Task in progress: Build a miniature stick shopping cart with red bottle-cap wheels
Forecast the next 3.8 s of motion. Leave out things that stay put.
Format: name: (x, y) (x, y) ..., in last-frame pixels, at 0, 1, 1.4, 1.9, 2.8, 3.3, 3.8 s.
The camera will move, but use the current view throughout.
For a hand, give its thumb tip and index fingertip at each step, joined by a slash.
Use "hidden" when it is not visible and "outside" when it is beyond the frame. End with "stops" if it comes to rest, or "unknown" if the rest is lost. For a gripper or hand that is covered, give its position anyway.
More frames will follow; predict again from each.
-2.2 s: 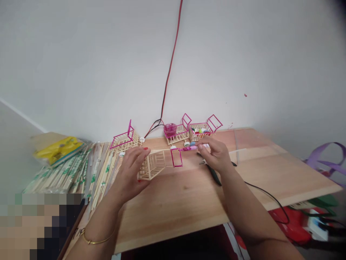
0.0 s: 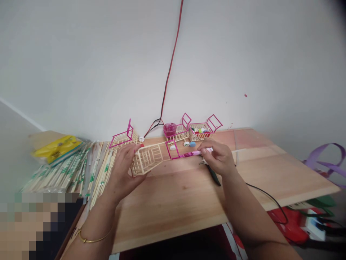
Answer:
wooden stick cart with pink handle: (149, 158) (153, 163) (154, 163) (155, 163) (153, 164) (153, 166) (153, 162)
pink paint-covered toothbrush: (196, 152) (198, 148) (201, 147) (200, 147) (194, 153) (190, 151) (193, 156)
left hand: (146, 167)/(142, 145) (149, 171)/(151, 149) (151, 172)/(154, 151) (152, 172)/(154, 151) (151, 172)/(154, 152) (150, 174)/(154, 153) (150, 171)/(150, 149)
right hand: (202, 150)/(199, 152) (204, 146)/(200, 146) (206, 145)/(203, 145) (205, 146)/(201, 146) (196, 152)/(193, 153) (196, 151)/(191, 151) (196, 154)/(193, 156)

